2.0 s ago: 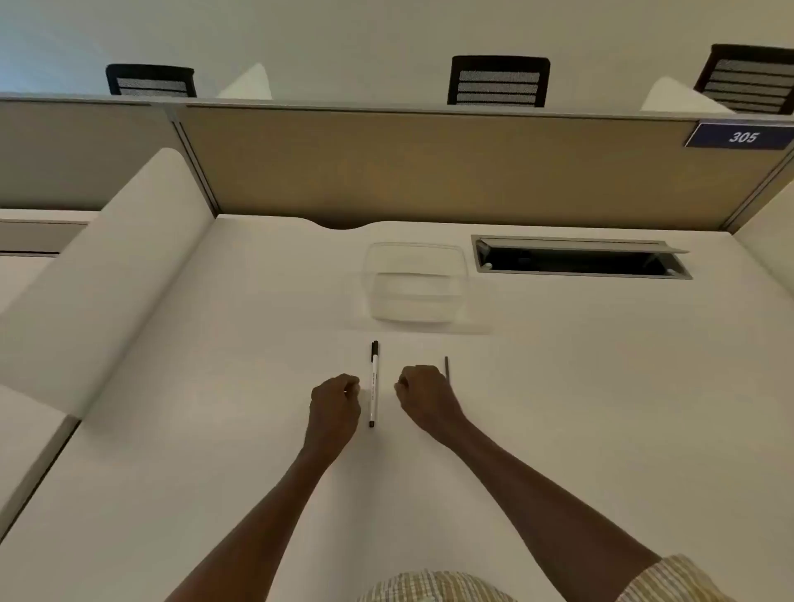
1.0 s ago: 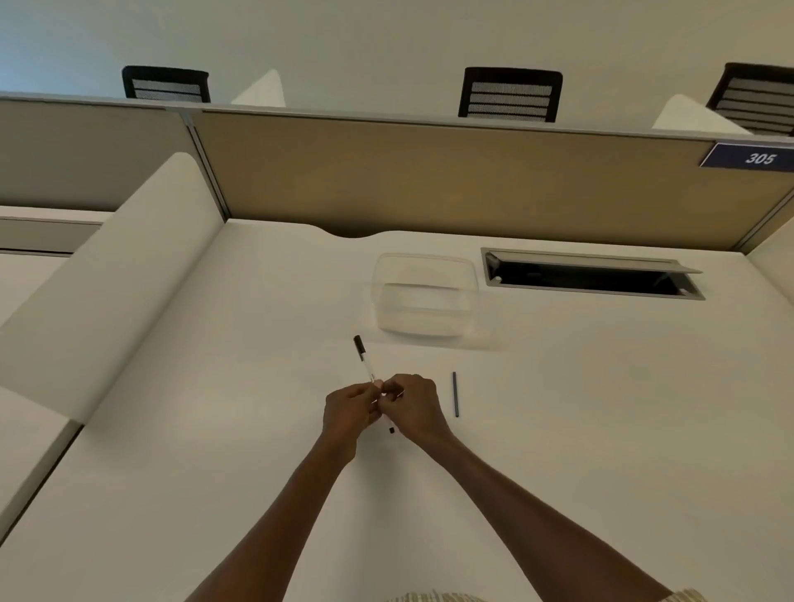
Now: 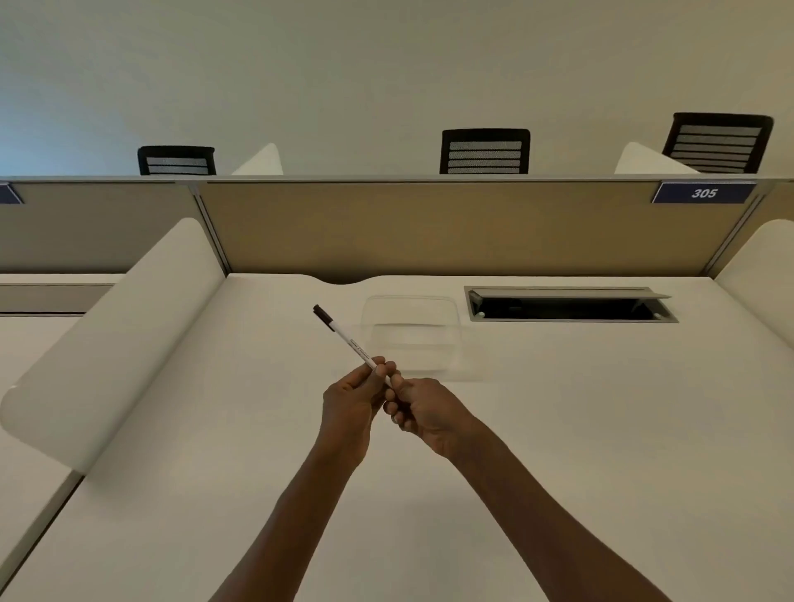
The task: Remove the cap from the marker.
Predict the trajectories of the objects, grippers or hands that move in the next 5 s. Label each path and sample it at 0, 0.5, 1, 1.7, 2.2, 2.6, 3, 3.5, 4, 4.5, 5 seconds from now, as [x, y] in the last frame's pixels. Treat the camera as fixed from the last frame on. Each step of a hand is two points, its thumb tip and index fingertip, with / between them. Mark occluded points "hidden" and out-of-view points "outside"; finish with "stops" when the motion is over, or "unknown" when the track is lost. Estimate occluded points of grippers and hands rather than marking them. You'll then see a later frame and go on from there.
white marker with black tip cap: [357, 349] [352, 349] [353, 343] [354, 343] [345, 343] [347, 345] [346, 334] [342, 342] [339, 331] [333, 334] [329, 338]
left hand: [383, 370]/[387, 363] [377, 355]/[388, 354] [374, 359]/[383, 351] [370, 352]/[382, 347] [375, 353]/[381, 349] [375, 348]/[383, 350] [369, 347]/[381, 341] [370, 338]/[376, 346] [366, 337]/[379, 338] [359, 339]/[365, 343] [354, 339]/[360, 345]
right hand: [391, 373]/[386, 397] [392, 368]/[391, 382] [389, 363]/[380, 382] [390, 357]/[374, 381] [389, 359]/[383, 386] [388, 359]/[391, 380] [389, 353]/[376, 369] [391, 360]/[389, 363] [378, 336]/[363, 364] [368, 349]/[365, 359] [365, 352]/[367, 358]

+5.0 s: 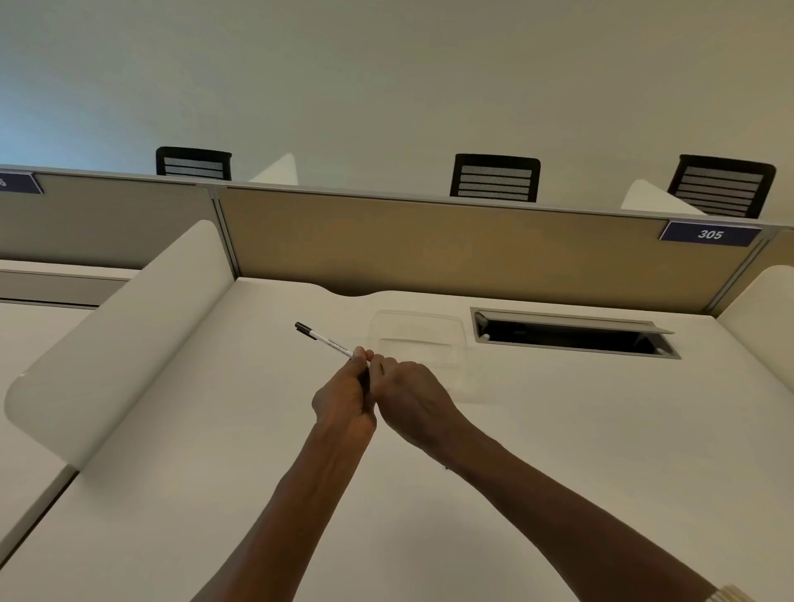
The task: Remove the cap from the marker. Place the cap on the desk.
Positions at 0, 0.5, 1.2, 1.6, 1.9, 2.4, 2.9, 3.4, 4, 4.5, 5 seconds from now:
white marker with black tip cap: [342, 350] [341, 344] [346, 343] [345, 343] [340, 358] [341, 373] [364, 389] [344, 398] stops
left hand: [367, 352]/[372, 360] [365, 351]/[372, 356] [370, 361]/[378, 361] [367, 353]/[374, 355] [362, 364]/[377, 363] [369, 371]/[377, 370] [371, 383]/[374, 392] [376, 389]/[388, 373] [374, 393]/[383, 381] stops
right hand: [378, 367]/[378, 373] [371, 368]/[371, 375] [375, 372]/[370, 395] [375, 367]/[374, 379] [376, 366]/[370, 389] [379, 378]/[374, 374] [397, 379]/[392, 382] [393, 384]/[387, 376] [395, 376]/[393, 384] [394, 359]/[402, 388] [392, 360]/[400, 366]

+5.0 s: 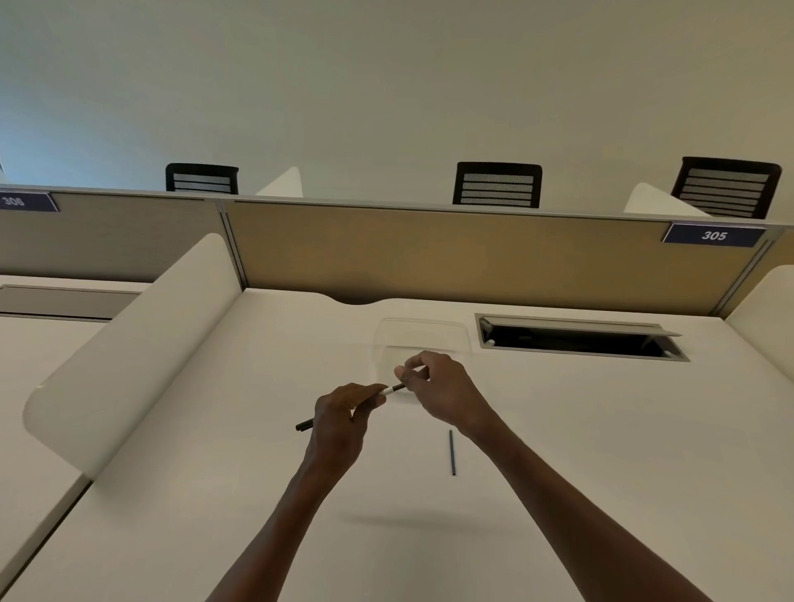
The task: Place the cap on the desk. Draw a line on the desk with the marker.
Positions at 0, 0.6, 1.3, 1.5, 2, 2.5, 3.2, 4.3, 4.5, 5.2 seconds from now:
white marker with black tip cap: [347, 407] [346, 410] [344, 412] [336, 418] [335, 418] [336, 418] [353, 408] [413, 397] [427, 400] [431, 422]
short black end cap: [403, 385] [404, 387] [418, 397] [417, 420] [422, 441] [419, 442] hidden [419, 447] stops
left hand: [377, 397]/[384, 386] [376, 400]/[384, 390] [366, 403]/[370, 391] [359, 408]/[361, 397] [358, 410]/[360, 400] [359, 410]/[361, 399] [369, 403]/[374, 389] [408, 390]/[417, 375] [404, 402]/[404, 372] [352, 470]/[326, 440]
right hand: [396, 366]/[404, 372] [410, 383]/[403, 374] [431, 403]/[422, 401] [424, 436]/[423, 433] [424, 442]/[429, 447] [418, 447]/[428, 447] [406, 422]/[413, 441] [410, 398]/[406, 403] [423, 397]/[423, 399] [452, 418]/[468, 407]

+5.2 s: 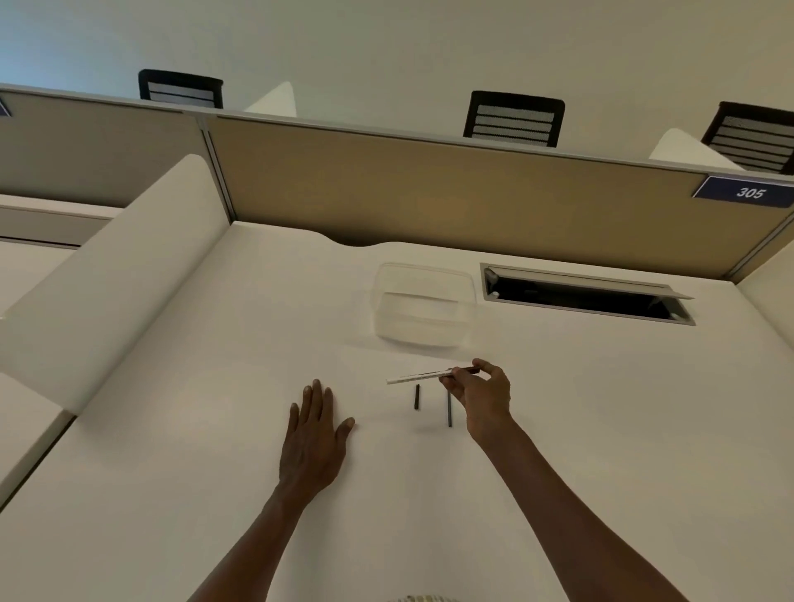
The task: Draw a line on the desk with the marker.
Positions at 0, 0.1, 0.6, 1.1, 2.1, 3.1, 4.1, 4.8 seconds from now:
white marker with black tip cap: [432, 375] [431, 375] [379, 376] [382, 372] [376, 373] [373, 373] [375, 339] [373, 334]
right hand: [454, 373]/[470, 362] [452, 368]/[469, 356] [381, 368]/[378, 349] [390, 358]/[388, 342] [380, 366]/[377, 349] [380, 363]/[376, 346] [380, 331]/[378, 312] [381, 321]/[378, 297]

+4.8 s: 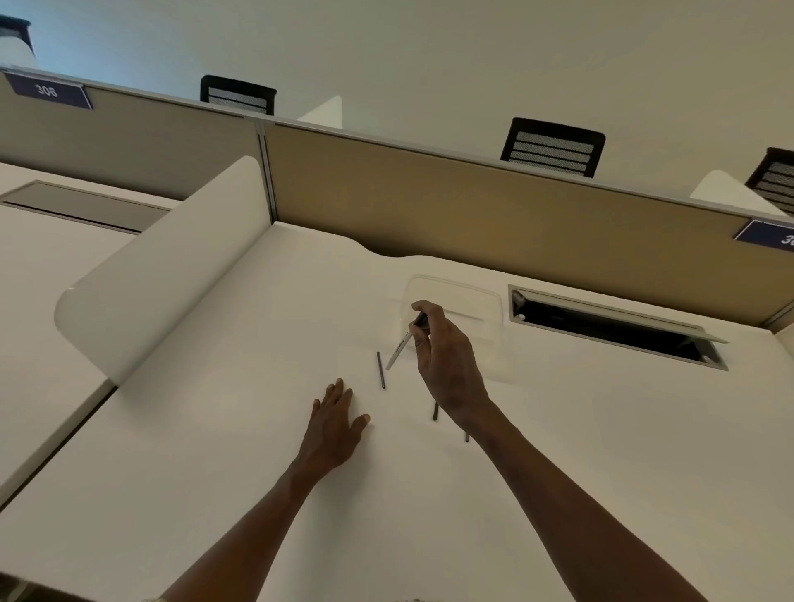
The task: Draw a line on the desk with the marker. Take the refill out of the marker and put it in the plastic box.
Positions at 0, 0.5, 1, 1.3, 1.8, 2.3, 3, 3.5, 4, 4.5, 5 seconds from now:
white marker with black tip cap: [406, 340] [390, 344] [354, 340] [343, 330] [344, 329] [349, 330] [365, 328] [366, 330] [373, 333] [376, 341] [381, 357]
thin purplish refill: [381, 370] [381, 370] [381, 370] [381, 370] [381, 364] [383, 363] [441, 305] [441, 319] [449, 310] stops
thin blue refill: [466, 436] [466, 436] [466, 436] [466, 436] [466, 436] [466, 436] [466, 436] [466, 436] [466, 436] [466, 436] [469, 419]
left hand: [363, 413]/[345, 387] [391, 356]/[390, 346] [361, 345]/[363, 342] [350, 333]/[350, 327] [351, 332]/[349, 326] [355, 333]/[354, 326] [371, 332]/[371, 326] [372, 334]/[372, 328] [379, 336]/[379, 330] [382, 345]/[386, 341] [389, 362]/[391, 357]
right hand: [414, 329]/[414, 305] [399, 324]/[398, 295] [410, 330]/[405, 332] [400, 362]/[399, 370] [384, 368]/[392, 373] [390, 370]/[392, 377] [456, 303]/[455, 307] [455, 314]/[452, 315] [456, 301]/[452, 306] [478, 346]/[476, 352] [470, 413]/[483, 420]

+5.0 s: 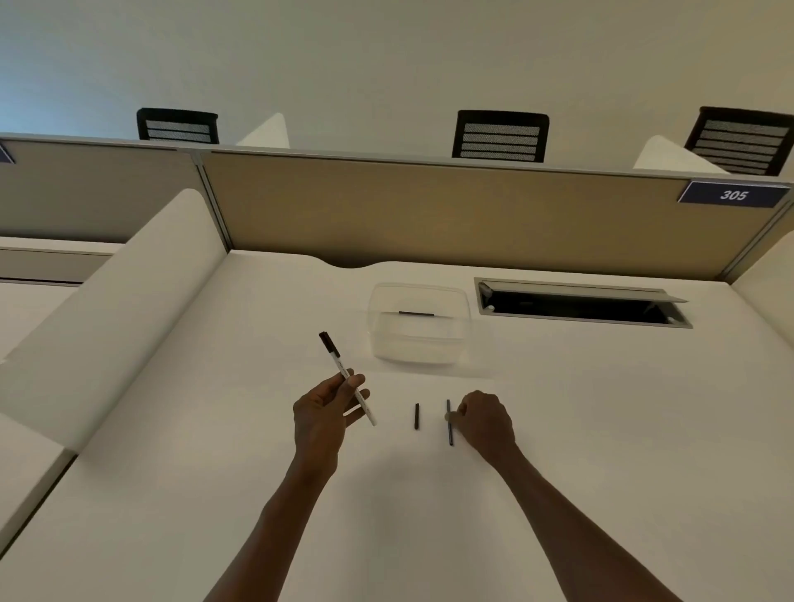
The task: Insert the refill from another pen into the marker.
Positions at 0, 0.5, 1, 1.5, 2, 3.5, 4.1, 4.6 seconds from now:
white marker with black tip cap: [347, 377] [346, 384] [353, 388] [351, 393] [343, 389] [375, 384] stops
thin blue refill: [449, 422] [452, 426] [428, 400] [421, 377] [417, 378] [405, 379] [408, 375] hidden
left hand: [355, 382]/[358, 376] [354, 386]/[356, 382] [358, 385]/[364, 386] [357, 388]/[362, 392] [351, 384]/[356, 388] [393, 392]/[384, 376] [392, 387]/[403, 373] [389, 387]/[396, 375]
right hand: [450, 416]/[464, 420] [451, 426]/[461, 424] [431, 403]/[428, 377] [424, 373]/[433, 353] [420, 377]/[419, 347] [411, 371]/[407, 370] [400, 379]/[397, 342] [391, 371]/[397, 349]

